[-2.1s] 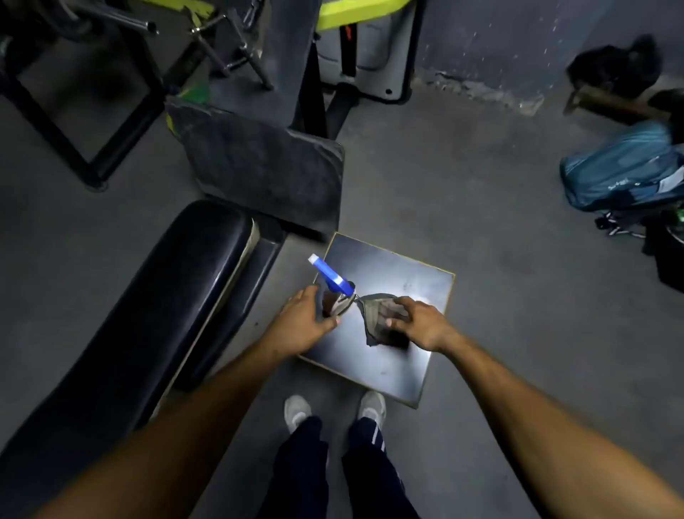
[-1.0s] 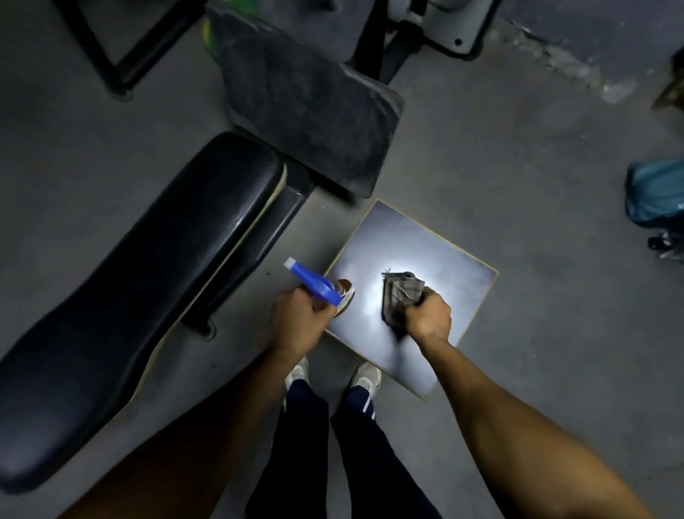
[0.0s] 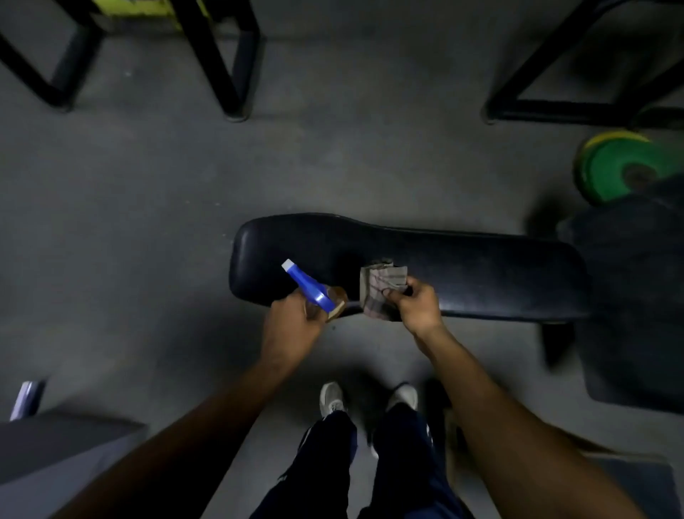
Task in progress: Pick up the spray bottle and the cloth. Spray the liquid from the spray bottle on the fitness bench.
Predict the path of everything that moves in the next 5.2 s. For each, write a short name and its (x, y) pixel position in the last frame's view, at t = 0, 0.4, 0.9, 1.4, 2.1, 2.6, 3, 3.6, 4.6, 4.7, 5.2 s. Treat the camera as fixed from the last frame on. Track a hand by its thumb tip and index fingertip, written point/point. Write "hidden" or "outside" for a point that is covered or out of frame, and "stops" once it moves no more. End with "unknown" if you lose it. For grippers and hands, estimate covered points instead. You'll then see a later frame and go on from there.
spray bottle with blue nozzle: (321, 297) (261, 290) (260, 290) (294, 276) (464, 326) (635, 337) (636, 342) (538, 318) (518, 311) (514, 308) (503, 323)
folded checked cloth: (383, 289) (308, 261) (302, 257) stops
left hand: (329, 307)/(323, 301) (268, 298)/(262, 290) (268, 294)/(260, 291) (300, 281)/(296, 278) (467, 331)/(467, 305) (611, 339)/(614, 320) (624, 336)/(630, 325) (508, 283)/(521, 262) (479, 294)/(510, 264) stops
right hand: (387, 294)/(385, 283) (313, 263)/(312, 257) (320, 270)/(322, 260) (306, 278)/(300, 243) (462, 303)/(463, 268) outside outside (550, 299)/(560, 296) (533, 290)/(533, 293) (528, 286)/(529, 290) (519, 306)/(523, 309)

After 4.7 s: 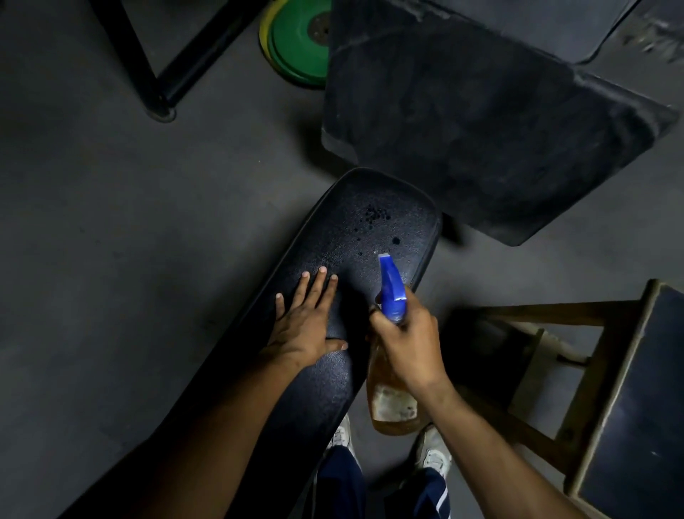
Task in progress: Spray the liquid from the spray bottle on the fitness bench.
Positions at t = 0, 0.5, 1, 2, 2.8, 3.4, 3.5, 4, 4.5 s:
spray bottle with blue nozzle: (393, 362) (406, 398) (368, 416) (403, 497) outside outside outside outside outside
left hand: (346, 345)/(330, 274) (347, 345)/(331, 274) (335, 346)/(304, 289) (331, 400)/(275, 355) (319, 449)/(262, 402) (278, 482)/(217, 437) (272, 490)/(209, 446) outside/(202, 469) outside/(175, 507)
right hand: (373, 310)/(380, 306) (394, 341)/(401, 339) (342, 370)/(352, 358) (367, 460)/(368, 437) (403, 476)/(409, 466) outside outside outside outside

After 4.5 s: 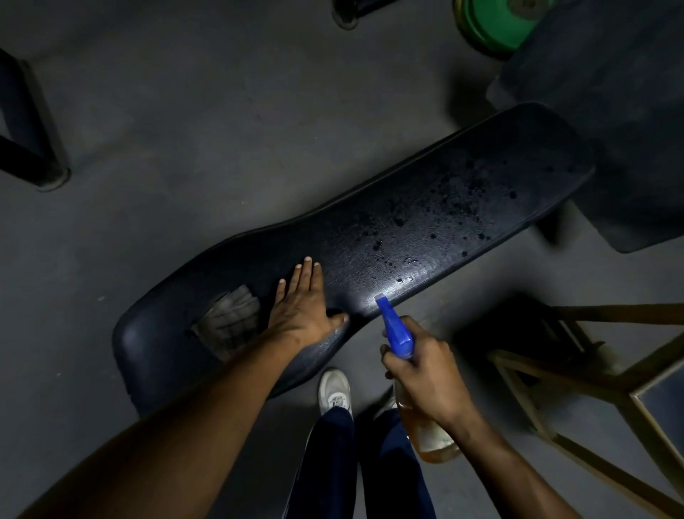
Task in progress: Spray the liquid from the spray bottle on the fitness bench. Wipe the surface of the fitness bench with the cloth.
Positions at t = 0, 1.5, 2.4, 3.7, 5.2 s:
spray bottle with blue nozzle: (416, 391) (80, 391) (102, 380) (101, 391) hidden
folded checked cloth: (228, 321) (228, 321) (228, 321) (348, 282) (640, 113)
left hand: (347, 312)/(313, 258) (169, 414)/(102, 391) (174, 418)/(104, 399) (339, 348)/(287, 313) (523, 177)/(505, 143)
right hand: (384, 351)/(390, 340) (38, 404)/(28, 369) (114, 426)/(88, 351) (375, 292)/(371, 294) (632, 135)/(638, 135)

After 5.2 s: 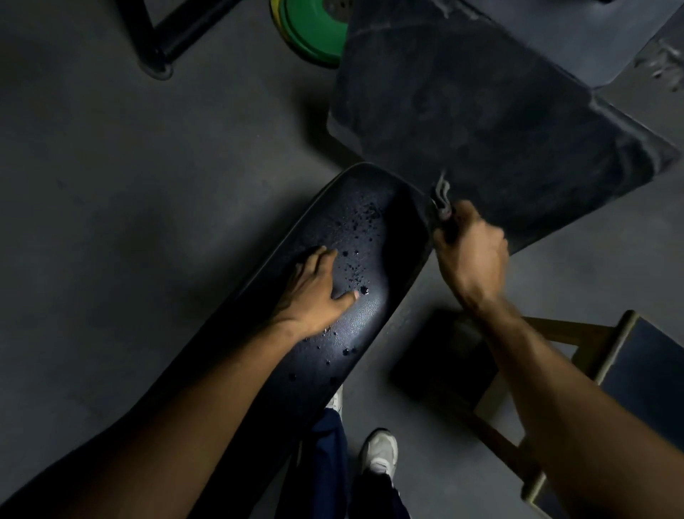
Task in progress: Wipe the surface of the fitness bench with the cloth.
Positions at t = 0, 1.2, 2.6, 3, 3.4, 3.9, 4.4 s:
folded checked cloth: (442, 203) (391, 192) (329, 205) (350, 208) (361, 266) (339, 280) (383, 257)
left hand: (358, 291)/(331, 245) (353, 263)/(335, 208) (330, 273)/(289, 244) (327, 280)/(284, 242) (321, 299)/(284, 255) (302, 331)/(264, 286) (295, 343)/(255, 298)
right hand: (443, 228)/(450, 223) (373, 227)/(366, 199) (316, 254)/(304, 228) (348, 240)/(336, 213) (359, 301)/(345, 271) (327, 313)/(317, 281) (362, 274)/(361, 246)

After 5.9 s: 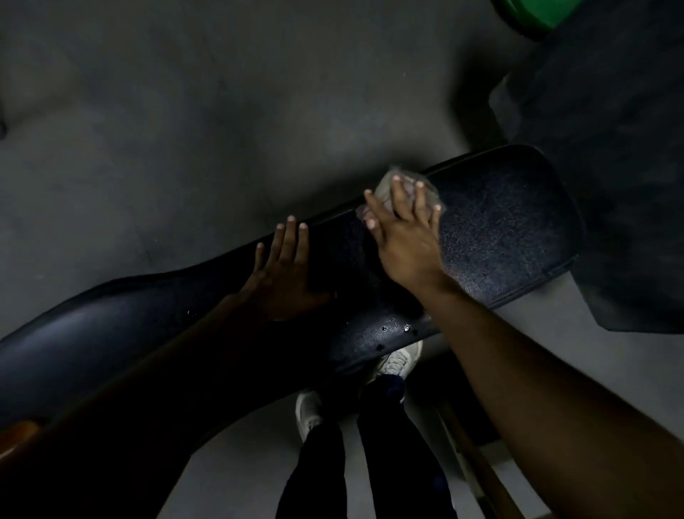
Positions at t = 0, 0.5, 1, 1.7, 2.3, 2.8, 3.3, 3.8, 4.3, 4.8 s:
folded checked cloth: (401, 199) (403, 300) (358, 331) (352, 344) (299, 296) (324, 241) (291, 296) (255, 319) (306, 313) (262, 347)
left hand: (340, 293)/(302, 227) (317, 343)/(287, 268) (301, 375)/(271, 303) (304, 373)/(271, 307) (265, 351)/(224, 296) (246, 351)/(212, 296) (220, 360)/(184, 306) (220, 363)/(183, 311) (221, 382)/(183, 328) (193, 398)/(147, 349)
right hand: (373, 222)/(369, 195) (389, 328)/(383, 292) (343, 367)/(336, 329) (340, 382)/(326, 346) (285, 338)/(269, 306) (301, 259)/(297, 229) (291, 334)/(267, 303) (245, 365)/(227, 330) (286, 338)/(283, 304) (266, 377)/(240, 347)

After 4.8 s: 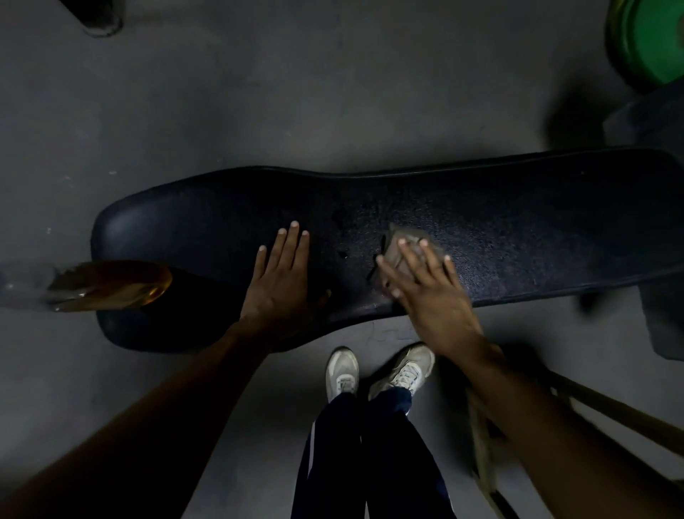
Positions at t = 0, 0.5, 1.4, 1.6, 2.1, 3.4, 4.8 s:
folded checked cloth: (406, 258) (345, 208) (375, 292) (411, 275) (424, 289) (512, 183) (614, 245)
left hand: (329, 287)/(301, 230) (320, 299)/(293, 244) (322, 304)/(292, 251) (327, 308)/(303, 254) (351, 291)/(331, 241) (437, 257)/(418, 209) (522, 263)/(497, 212)
right hand: (398, 288)/(385, 253) (328, 243)/(317, 211) (368, 335)/(349, 298) (399, 304)/(392, 267) (417, 327)/(405, 282) (487, 200)/(483, 174) (572, 267)/(581, 242)

